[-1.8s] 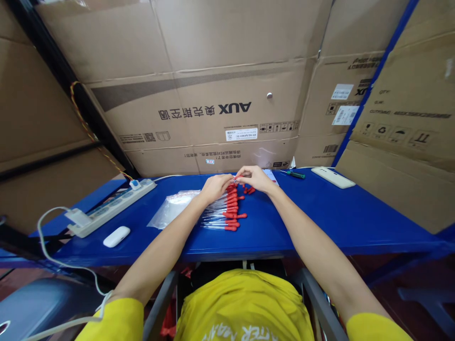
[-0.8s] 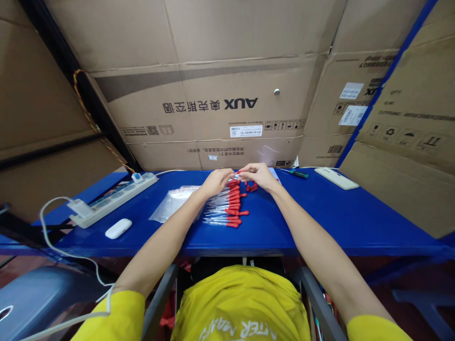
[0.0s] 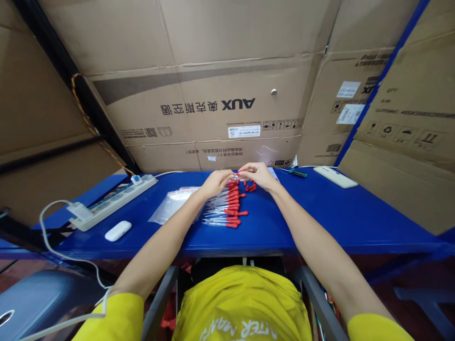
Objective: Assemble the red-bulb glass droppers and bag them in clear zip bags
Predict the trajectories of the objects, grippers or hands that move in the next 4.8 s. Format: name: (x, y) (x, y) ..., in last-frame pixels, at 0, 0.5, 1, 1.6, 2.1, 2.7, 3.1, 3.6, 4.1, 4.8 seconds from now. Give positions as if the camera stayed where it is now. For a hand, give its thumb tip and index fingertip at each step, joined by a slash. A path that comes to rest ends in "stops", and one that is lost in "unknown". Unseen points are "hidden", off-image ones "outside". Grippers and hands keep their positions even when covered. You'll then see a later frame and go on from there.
glass dropper with red bulb: (236, 172) (235, 172) (234, 169) (226, 163) (216, 179) (218, 181) (218, 182) (220, 182) (223, 183) (226, 188)
left hand: (234, 176)/(235, 181) (234, 175)/(234, 181) (234, 172)/(233, 172) (200, 149)/(212, 158) (187, 164)/(191, 179) (196, 168)/(194, 180) (194, 169)/(195, 182) (195, 170)/(196, 182) (199, 169)/(199, 181) (154, 176)/(170, 166)
right hand: (237, 175)/(240, 173) (237, 176)/(239, 174) (237, 172)/(239, 169) (231, 168)/(235, 166) (221, 179)/(224, 189) (219, 183)/(222, 190) (219, 182)/(222, 190) (219, 184)/(223, 190) (220, 185)/(221, 188) (227, 191)/(228, 192)

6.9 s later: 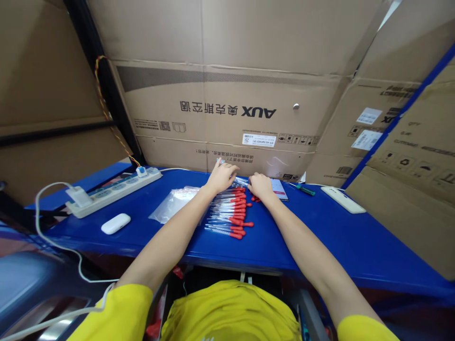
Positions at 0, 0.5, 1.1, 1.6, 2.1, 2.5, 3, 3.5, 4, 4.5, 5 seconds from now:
red rubber bulb: hidden hidden (248, 174) (251, 171) (251, 170) (251, 170) (251, 171) (250, 167) (249, 158) (254, 159) (252, 163)
clear glass dropper tube: (238, 180) (239, 172) (238, 174) (240, 170) (241, 170) (241, 170) (241, 171) (240, 173) (239, 175) stops
left hand: (235, 174)/(239, 172) (243, 174)/(247, 173) (242, 178)/(242, 179) (242, 172)/(243, 175) (242, 172)/(244, 176) (242, 172)/(244, 177) (243, 174)/(244, 177) (242, 174)/(241, 179) (240, 175)/(241, 181) (242, 174)/(243, 183) (242, 178)/(241, 185)
right hand: (250, 184)/(251, 183) (249, 183)/(249, 184) (246, 177)/(244, 171) (249, 172)/(247, 171) (248, 170)/(246, 170) (248, 170)/(246, 171) (247, 171)/(246, 172) (246, 172)/(245, 173) (244, 173)/(243, 174) (245, 173)/(244, 176) (243, 177)/(241, 178)

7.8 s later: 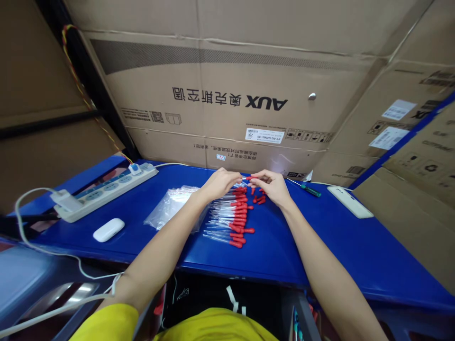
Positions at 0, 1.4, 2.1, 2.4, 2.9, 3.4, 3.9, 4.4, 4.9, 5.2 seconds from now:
red rubber bulb: (253, 179) (253, 178) (252, 179) (255, 177) (254, 179) (252, 180) (252, 180) (252, 180) (249, 183) (244, 187)
clear glass dropper tube: (243, 177) (244, 177) (244, 177) (245, 177) (244, 178) (244, 179) (243, 179) (244, 180) (240, 183) (232, 191)
left hand: (242, 180)/(240, 185) (244, 179)/(241, 185) (245, 180)/(242, 185) (245, 178)/(244, 180) (243, 182)/(242, 183) (242, 181)/(241, 183) (243, 182)/(241, 185) (244, 182)/(242, 185) (239, 184)/(239, 186) (231, 180)/(232, 183)
right hand: (250, 181)/(252, 178) (251, 179)/(252, 178) (252, 181)/(252, 180) (252, 180)/(252, 175) (251, 181)/(252, 179) (249, 182)/(251, 180) (249, 182)/(251, 180) (249, 183)/(251, 182) (245, 185)/(245, 184) (242, 188)/(241, 188)

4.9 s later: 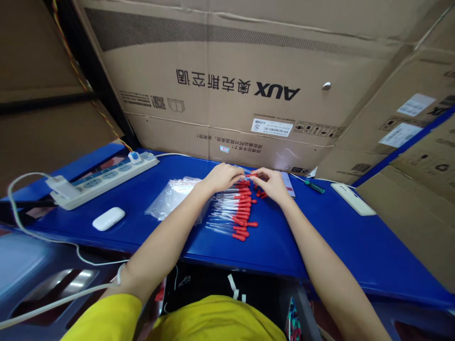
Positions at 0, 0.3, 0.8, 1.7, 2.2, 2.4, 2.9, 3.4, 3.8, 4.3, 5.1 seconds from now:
red rubber bulb: (253, 176) (247, 180) (244, 182) (244, 182) (244, 182) (244, 182) hidden hidden hidden hidden hidden
clear glass dropper tube: (243, 176) (234, 184) (231, 187) (231, 187) (231, 187) (231, 187) hidden hidden hidden hidden hidden
red rubber bulb: hidden hidden hidden (261, 172) (262, 173) (262, 172) (261, 171) (258, 169) (257, 170) (251, 175) (251, 175)
clear glass dropper tube: hidden hidden (241, 172) (241, 172) (240, 171) (240, 171) (249, 169) (250, 167) (249, 168) (243, 172) (244, 172)
left hand: (243, 177)/(242, 179) (234, 173)/(235, 176) (231, 176)/(234, 178) (234, 179)/(236, 179) (231, 177)/(234, 177) (232, 177)/(233, 177) (241, 173)/(247, 170) (247, 173)/(250, 171) (250, 173)/(250, 174) (242, 177)/(241, 184) (242, 178)/(241, 183)
right hand: (249, 178)/(249, 177) (245, 181)/(244, 181) (260, 176)/(254, 170) (261, 173)/(258, 170) (261, 172)/(260, 173) (259, 173)/(258, 173) (257, 170)/(256, 171) (256, 169)/(256, 167) (256, 170)/(257, 171) (249, 176)/(249, 176) (249, 177)/(250, 176)

